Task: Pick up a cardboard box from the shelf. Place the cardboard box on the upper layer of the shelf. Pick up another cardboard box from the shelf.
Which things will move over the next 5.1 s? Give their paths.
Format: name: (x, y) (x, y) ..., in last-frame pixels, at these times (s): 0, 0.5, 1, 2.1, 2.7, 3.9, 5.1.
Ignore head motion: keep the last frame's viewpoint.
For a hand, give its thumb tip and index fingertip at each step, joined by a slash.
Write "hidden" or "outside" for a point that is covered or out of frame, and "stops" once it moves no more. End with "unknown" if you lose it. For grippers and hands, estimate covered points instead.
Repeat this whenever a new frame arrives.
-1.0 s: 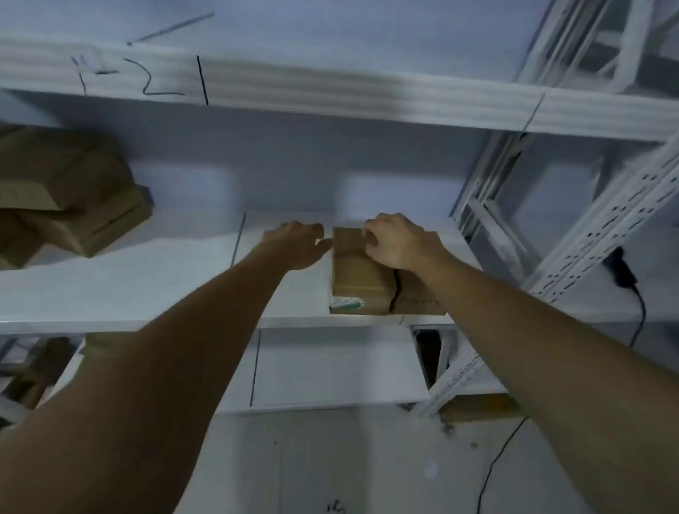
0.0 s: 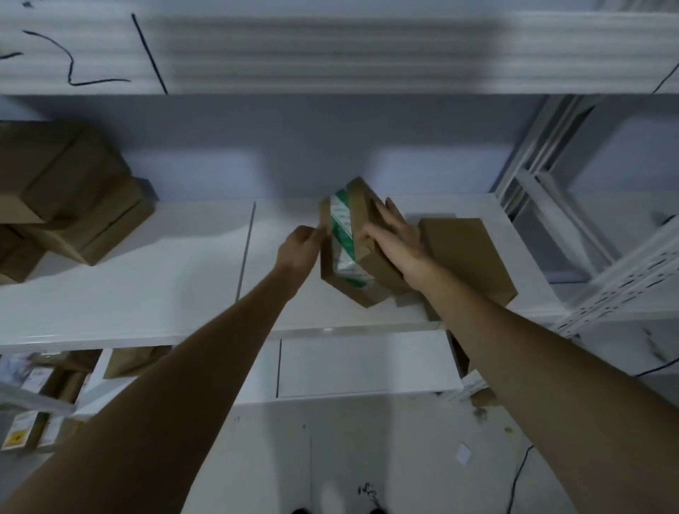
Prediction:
cardboard box with green and white tape: (359, 244) (354, 219) (373, 231) outside hidden hidden hidden
left hand: (325, 225)/(323, 237) (324, 203)/(312, 198) (330, 223)/(314, 197) outside unknown
right hand: (356, 227)/(371, 199) (392, 207)/(374, 209) (409, 248)/(400, 222) (161, 412)/(191, 320) unknown

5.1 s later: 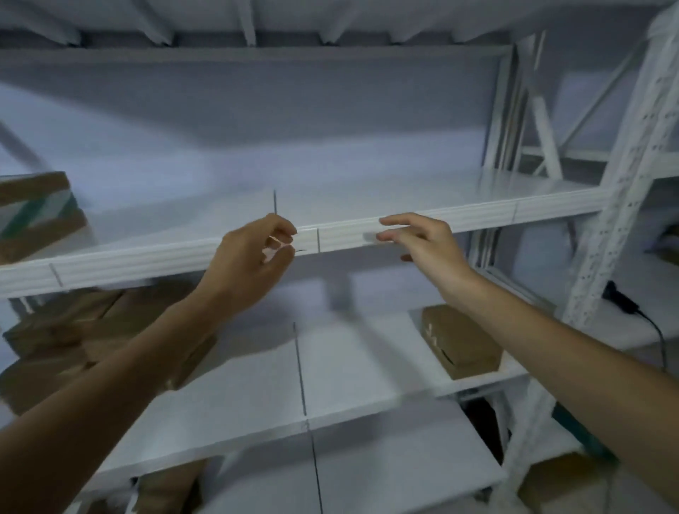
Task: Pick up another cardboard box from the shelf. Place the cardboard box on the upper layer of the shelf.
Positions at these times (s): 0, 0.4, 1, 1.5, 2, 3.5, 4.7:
cardboard box with black handwriting: (460, 340) (460, 340) (457, 340) (455, 306) (456, 308) (355, 329) (256, 201)
left hand: (289, 247)/(292, 241) (437, 284)/(435, 279) (439, 318)/(436, 318) (436, 305)/(431, 315) (464, 291)/(447, 295) (355, 350)/(330, 325) (224, 158)/(225, 175)
right hand: (394, 234)/(381, 225) (481, 268)/(463, 267) (443, 342)/(455, 326) (500, 290)/(477, 300) (501, 289)/(487, 286) (422, 338)/(412, 302) (278, 161)/(271, 171)

